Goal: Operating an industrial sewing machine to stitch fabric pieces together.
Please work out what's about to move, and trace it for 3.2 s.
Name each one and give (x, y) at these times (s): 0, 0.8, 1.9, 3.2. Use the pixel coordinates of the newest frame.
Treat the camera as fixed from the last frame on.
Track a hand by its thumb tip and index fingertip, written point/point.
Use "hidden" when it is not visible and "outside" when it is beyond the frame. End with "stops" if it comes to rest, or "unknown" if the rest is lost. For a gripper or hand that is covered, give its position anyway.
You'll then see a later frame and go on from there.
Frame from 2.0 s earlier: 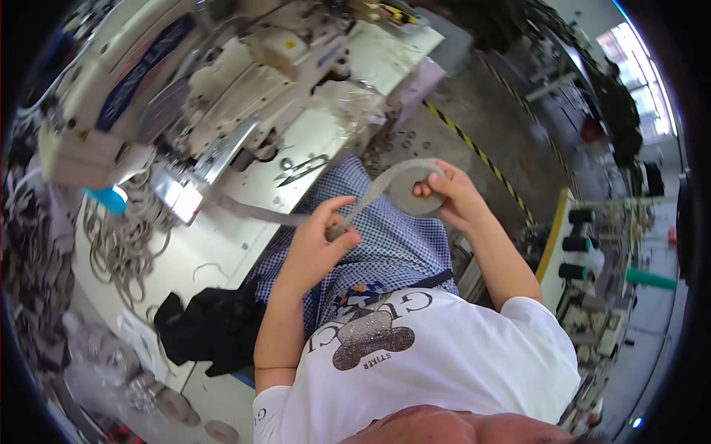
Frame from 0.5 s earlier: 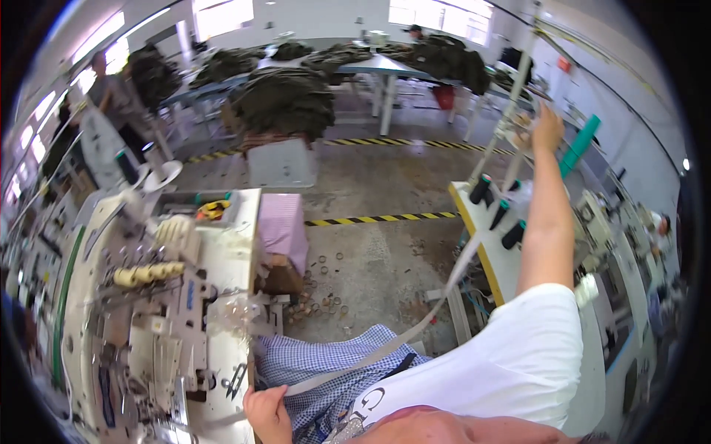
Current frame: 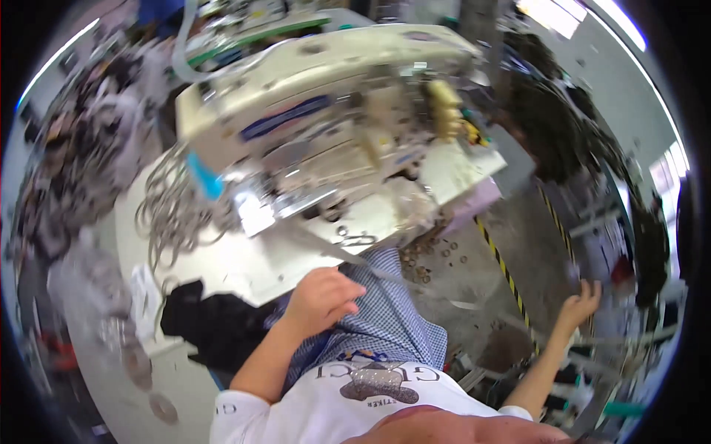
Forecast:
long grey fabric strip: (339, 254) (289, 223) (281, 221) (284, 220)
left hand: (357, 303)/(359, 290) (251, 173)/(258, 179) (253, 164)/(257, 159) (255, 159)/(261, 158)
right hand: (583, 297)/(587, 279) (299, 237)/(293, 229) (291, 231)/(282, 240) (292, 228)/(284, 238)

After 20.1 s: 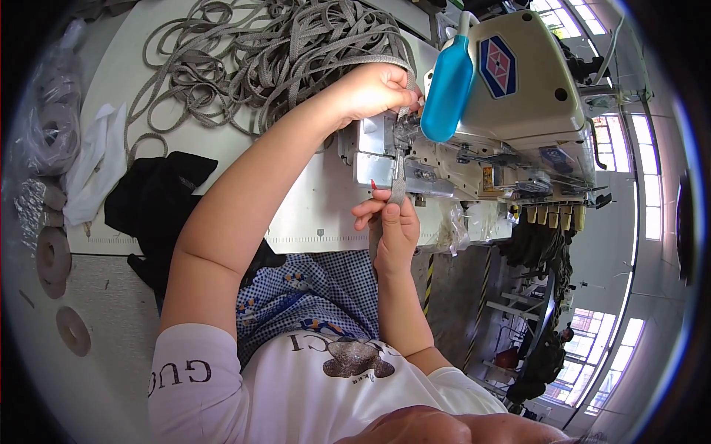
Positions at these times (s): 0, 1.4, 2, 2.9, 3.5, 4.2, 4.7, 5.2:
long grey fabric strip: (398, 189) (394, 203) (386, 197) (393, 194) (392, 196) (397, 186) stops
left hand: (417, 99)/(418, 102) (417, 103)/(415, 105) (415, 85)/(419, 91) (415, 97)/(410, 102) stops
right hand: (394, 203)/(376, 192) (412, 251)/(414, 244) (326, 244)/(327, 230) (320, 254)/(315, 242) (407, 200)/(388, 196) (400, 195)/(375, 198) unknown

